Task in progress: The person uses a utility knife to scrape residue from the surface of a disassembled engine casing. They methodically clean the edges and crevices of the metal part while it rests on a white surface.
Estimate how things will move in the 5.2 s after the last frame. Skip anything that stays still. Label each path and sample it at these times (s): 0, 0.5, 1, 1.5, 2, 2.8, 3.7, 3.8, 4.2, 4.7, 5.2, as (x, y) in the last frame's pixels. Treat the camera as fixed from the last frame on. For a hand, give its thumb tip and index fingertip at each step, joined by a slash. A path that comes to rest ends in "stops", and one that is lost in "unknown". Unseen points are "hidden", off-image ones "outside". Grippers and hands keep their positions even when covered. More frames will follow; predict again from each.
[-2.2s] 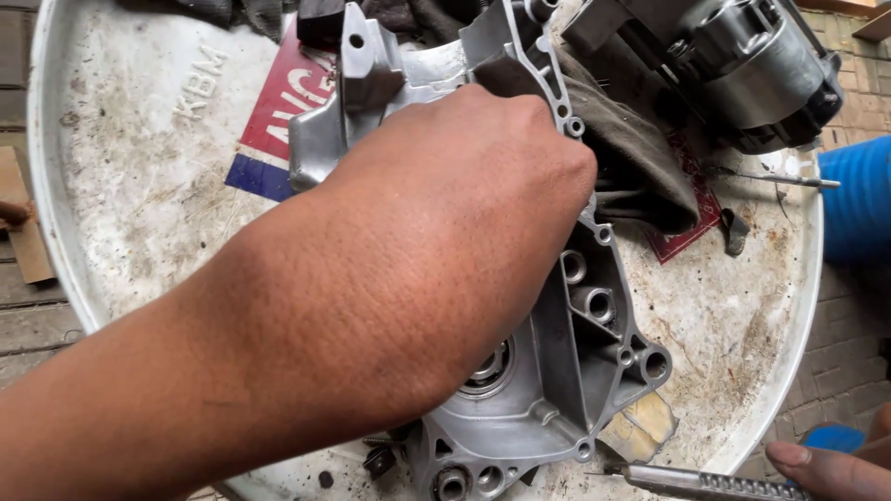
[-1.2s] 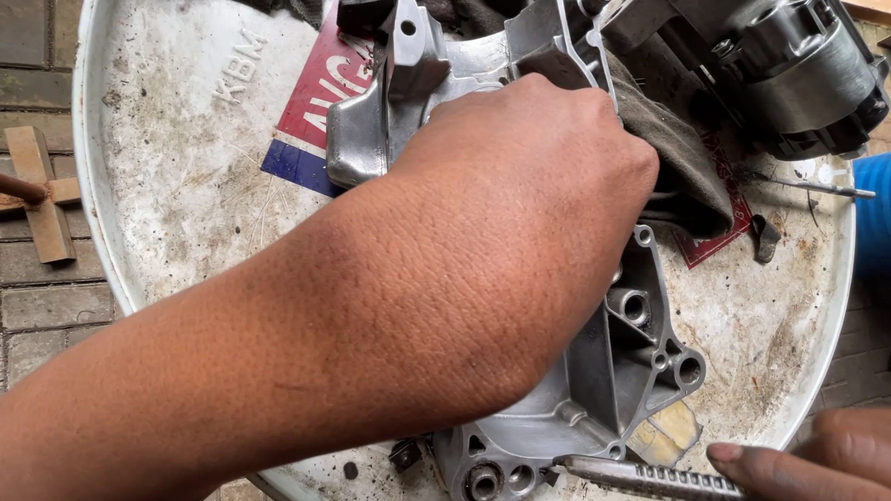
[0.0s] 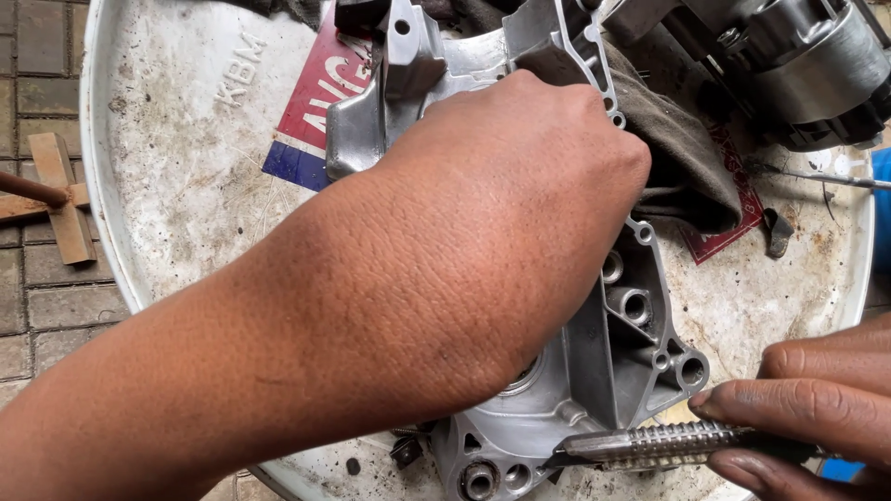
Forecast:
utility knife with green slider: (689, 443) (691, 475) (692, 500) outside outside outside outside (701, 495) (710, 454) (709, 470) (700, 491)
left hand: (495, 263)/(539, 266) (515, 274)/(558, 273) (590, 284)/(602, 232) (567, 288)/(585, 252) (577, 334)/(570, 258) (555, 295)/(575, 262) (574, 317)/(598, 259) (578, 319)/(594, 255) (557, 450)/(587, 271) (562, 294)/(579, 279) (554, 279)/(575, 280)

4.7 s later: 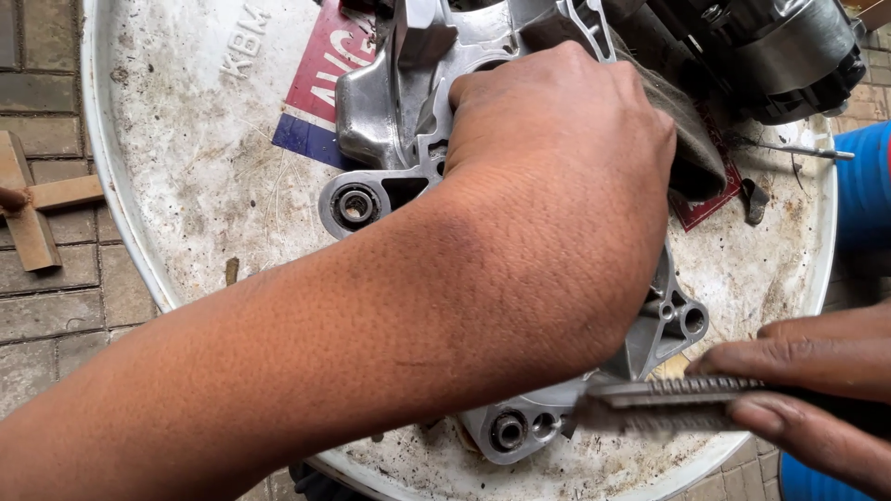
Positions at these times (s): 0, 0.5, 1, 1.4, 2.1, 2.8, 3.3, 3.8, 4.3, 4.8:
utility knife with green slider: (717, 405) (711, 422) (710, 438) (709, 417) (796, 439) hidden hidden (809, 324) (796, 315) (806, 320)
silver aluminium engine casing: (515, 209) (518, 205) (516, 205) (515, 207) (551, 191) (546, 194) stops
left hand: (585, 241)/(599, 229) (576, 228)/(594, 230) (581, 249)/(603, 226) (578, 234)/(598, 228) (503, 203)/(534, 250) (516, 194)/(546, 236) (520, 183)/(545, 221) (515, 184)/(539, 218) (512, 185)/(532, 215) (514, 178)/(533, 204)
right hand: (756, 399)/(696, 365) (738, 432)/(694, 366) (733, 453)/(714, 387) (712, 429)/(691, 382) (838, 486)/(785, 407) unknown

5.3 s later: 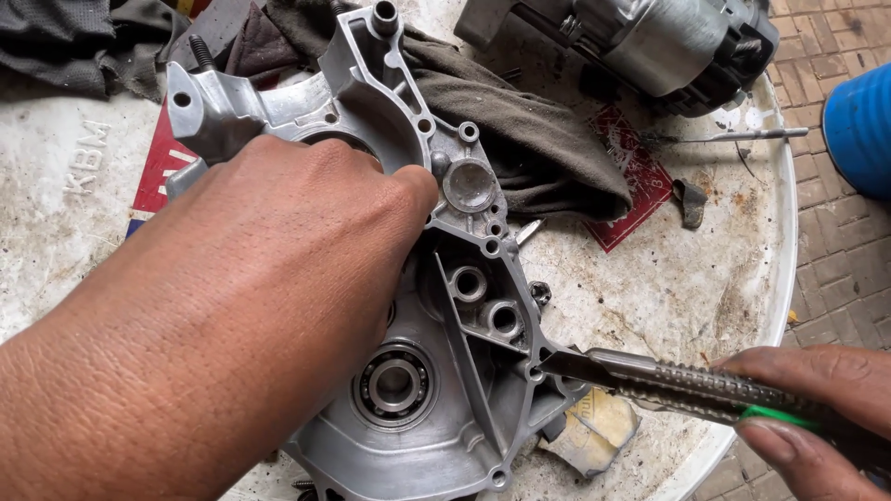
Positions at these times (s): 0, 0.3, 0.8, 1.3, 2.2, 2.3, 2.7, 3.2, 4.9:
utility knife with green slider: (710, 394) (712, 381) (708, 346) (720, 370) (681, 316) (679, 310) (867, 91) (737, 2) hidden
silver aluminium engine casing: (365, 273) (364, 272) (363, 275) (361, 275) (359, 273) (356, 271) (354, 274) (359, 263) (352, 246)
left hand: (325, 262)/(356, 263) (322, 262)/(353, 272) (306, 269)/(337, 288) (310, 262)/(343, 298) (333, 250)/(380, 267) (336, 243)/(383, 260) (531, 463)/(492, 379) (577, 381)/(513, 419) (474, 333)/(487, 195)
right hand: (741, 422)/(715, 371) (750, 414)/(717, 352) (746, 378)/(707, 320) (762, 405)/(728, 334) (723, 347)/(654, 282) (717, 337)/(650, 279) (845, 171)/(834, 84) (790, 17)/outside unknown

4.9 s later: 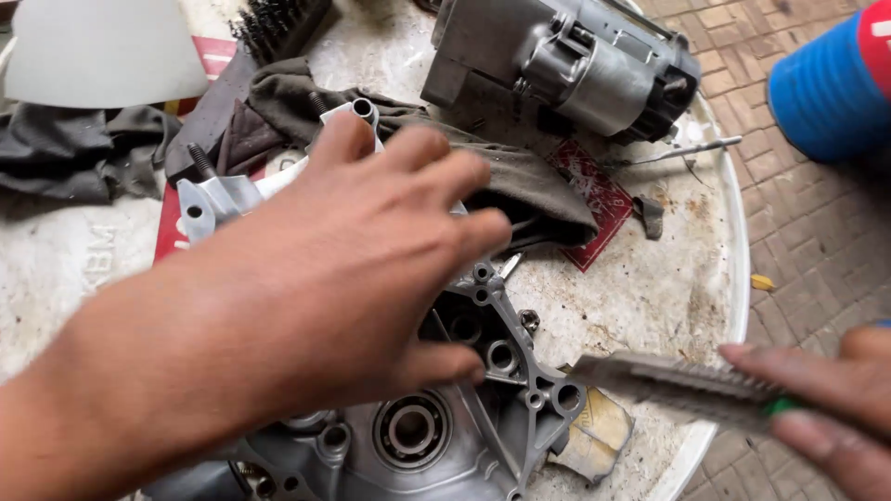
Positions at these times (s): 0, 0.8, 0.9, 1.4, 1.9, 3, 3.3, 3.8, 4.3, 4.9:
utility knife with green slider: hidden (683, 425) (686, 426) (680, 449) (648, 464) (659, 462) (638, 470) (629, 459) (638, 442) (778, 380)
silver aluminium engine casing: (359, 317) (359, 325) (362, 325) (364, 324) (369, 324) (373, 321) (374, 321) (376, 320) (378, 316) (365, 332)
left hand: (477, 379)/(471, 253) (475, 400)/(440, 294) (476, 399)/(441, 293) (477, 397)/(441, 293) (480, 397)/(451, 285) (480, 395)/(446, 289) (484, 397)/(447, 288) (478, 392)/(447, 289) (483, 394)/(444, 287) (471, 410)/(490, 300)

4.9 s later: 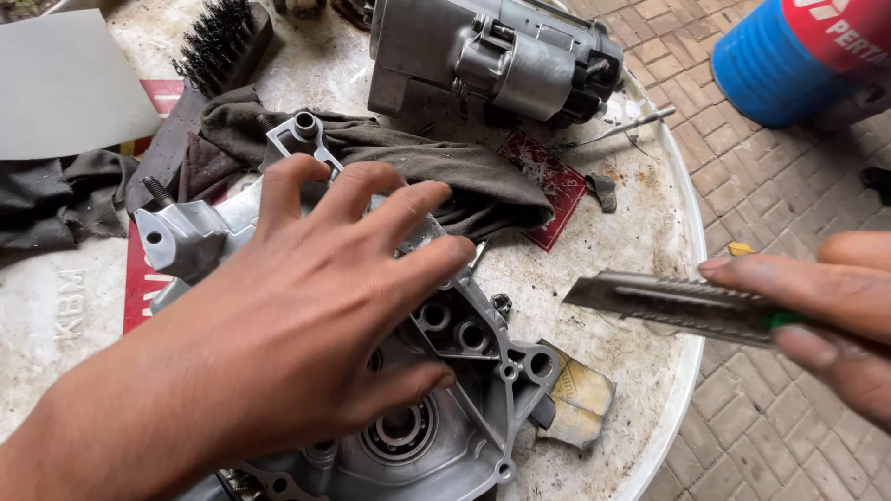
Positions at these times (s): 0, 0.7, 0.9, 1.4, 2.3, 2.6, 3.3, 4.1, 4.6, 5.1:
utility knife with green slider: (724, 313) (673, 232) (613, 227) (611, 262) (612, 267) (608, 272) (613, 284) (616, 281) (616, 283) (624, 289)
left hand: (442, 386)/(443, 278) (483, 412)/(506, 367) (499, 375)/(501, 361) (565, 372)/(513, 366) (574, 304)/(531, 336) (580, 335)/(545, 349) (512, 328)/(521, 401) (530, 447)/(502, 402) (541, 456)/(536, 386) (550, 386)/(507, 400)
right hand: (782, 331)/(704, 270) (706, 240)/(673, 203) (644, 239)/(617, 208) (638, 263)/(598, 236) (641, 267)/(602, 240) (639, 268)/(596, 246) (643, 283)/(595, 255) (645, 292)/(607, 259) (646, 288)/(607, 259) (655, 288)/(614, 260)

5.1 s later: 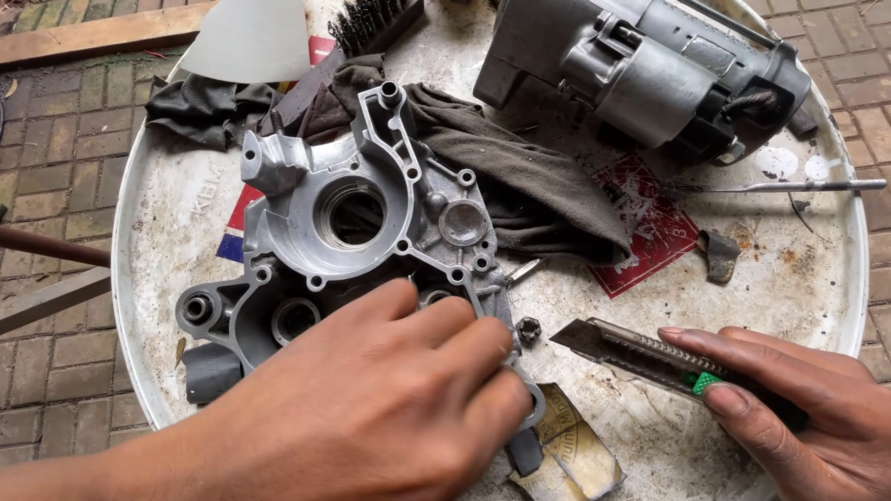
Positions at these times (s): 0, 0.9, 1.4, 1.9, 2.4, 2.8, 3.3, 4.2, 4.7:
left hand: (504, 421)/(458, 411) (494, 363)/(483, 391) (519, 371)/(496, 366) (502, 374)/(484, 380) (454, 453)/(469, 461) (461, 391)/(467, 403) (462, 394)/(480, 395) (489, 394)/(468, 410) unknown

